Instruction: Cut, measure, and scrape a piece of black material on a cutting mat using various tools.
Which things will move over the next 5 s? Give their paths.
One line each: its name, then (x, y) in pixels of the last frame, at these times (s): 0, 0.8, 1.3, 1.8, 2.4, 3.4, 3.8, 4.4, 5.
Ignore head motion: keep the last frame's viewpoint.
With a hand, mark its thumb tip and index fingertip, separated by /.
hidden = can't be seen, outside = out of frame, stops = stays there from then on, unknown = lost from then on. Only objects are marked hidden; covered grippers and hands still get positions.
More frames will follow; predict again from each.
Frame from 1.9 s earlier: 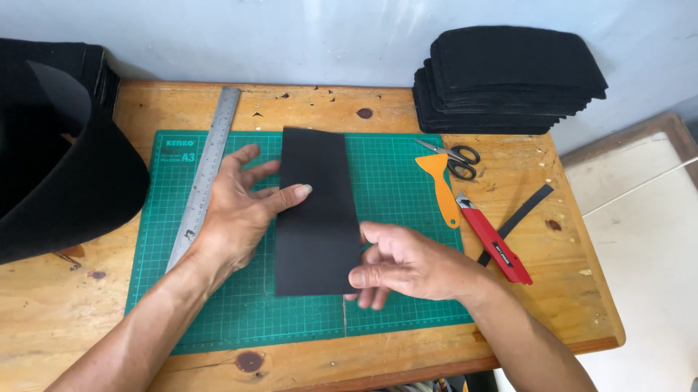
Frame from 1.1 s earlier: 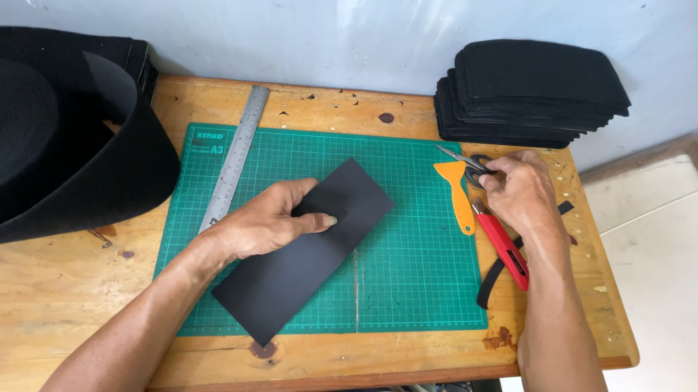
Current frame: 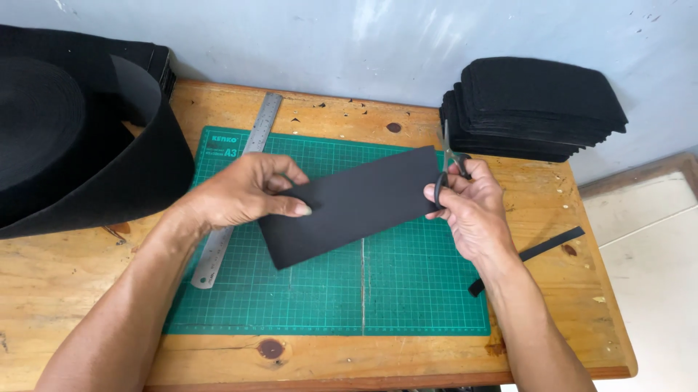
black rectangular sheet: (351, 205) (354, 172) (357, 161) (298, 111) (372, 210) (358, 213) (356, 235) stops
black-handled scissors: (448, 161) (456, 160) (459, 159) (498, 145) (491, 157) (415, 201) (397, 197) stops
orange plastic scraper: (470, 197) (470, 197) (470, 197) (470, 197) (470, 197) (470, 197) (458, 189) (337, 179) (308, 158)
left hand: (306, 212)/(309, 186) (284, 148)/(276, 130) (295, 148)/(290, 136) (258, 121)/(248, 113) (362, 254)/(355, 266) (360, 268)/(348, 278) (367, 360)/(360, 292) (357, 286)/(358, 228) (358, 287)/(359, 222)
right hand: (429, 187)/(450, 170) (431, 185)/(454, 168) (432, 183)/(453, 170) (469, 162)/(484, 158) (471, 174)/(484, 177) (432, 212)/(425, 208) (457, 208)/(469, 195) (394, 214)/(385, 185) (364, 193)/(361, 175)

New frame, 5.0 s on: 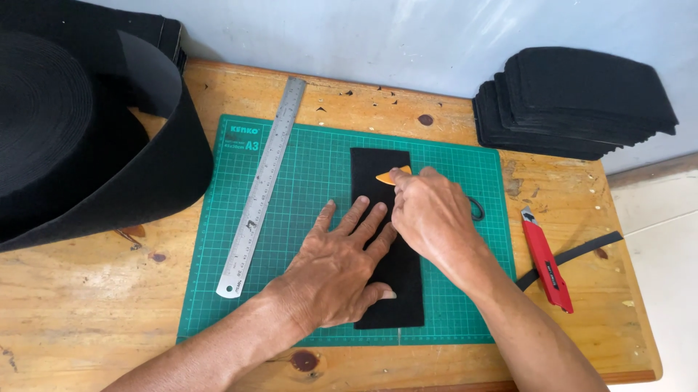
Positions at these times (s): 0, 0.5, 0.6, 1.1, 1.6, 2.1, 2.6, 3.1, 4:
orange plastic scraper: (392, 176) (403, 142) (410, 162) (406, 165) (388, 199) (369, 154) (350, 204) (329, 147) (439, 208)
right hand: (400, 192)/(394, 172) (412, 150)/(400, 142) (420, 173)/(406, 161) (410, 176)/(398, 161) (388, 225)/(383, 192) (380, 165)/(369, 149) (369, 215)/(355, 190) (368, 151)/(349, 141) (429, 199)/(414, 180)

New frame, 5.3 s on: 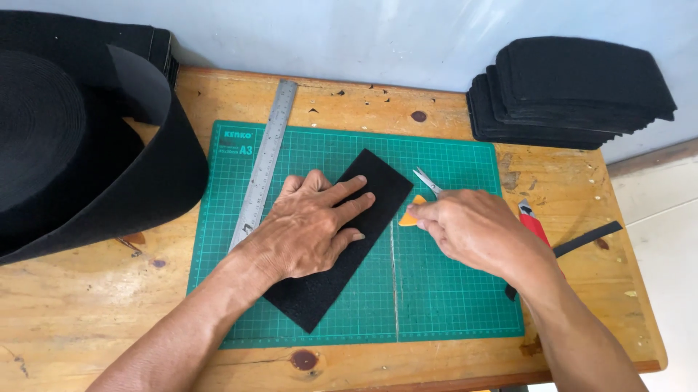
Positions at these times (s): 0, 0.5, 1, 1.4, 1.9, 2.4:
black rectangular sheet: (340, 242) (335, 242) (337, 243) (338, 242) (339, 240) (319, 222)
orange plastic scraper: (412, 213) (403, 190) (384, 205) (390, 223) (382, 229) (363, 207)
left hand: (358, 234)/(372, 197) (358, 234)/(374, 197) (358, 233)/(372, 198) (355, 227)/(371, 198) (349, 224)/(368, 195) (330, 204)/(344, 175)
right hand: (428, 223)/(415, 220) (418, 195)/(408, 197) (402, 212)/(399, 216) (422, 235)/(416, 239) (411, 236)/(409, 240) (383, 215)/(387, 227)

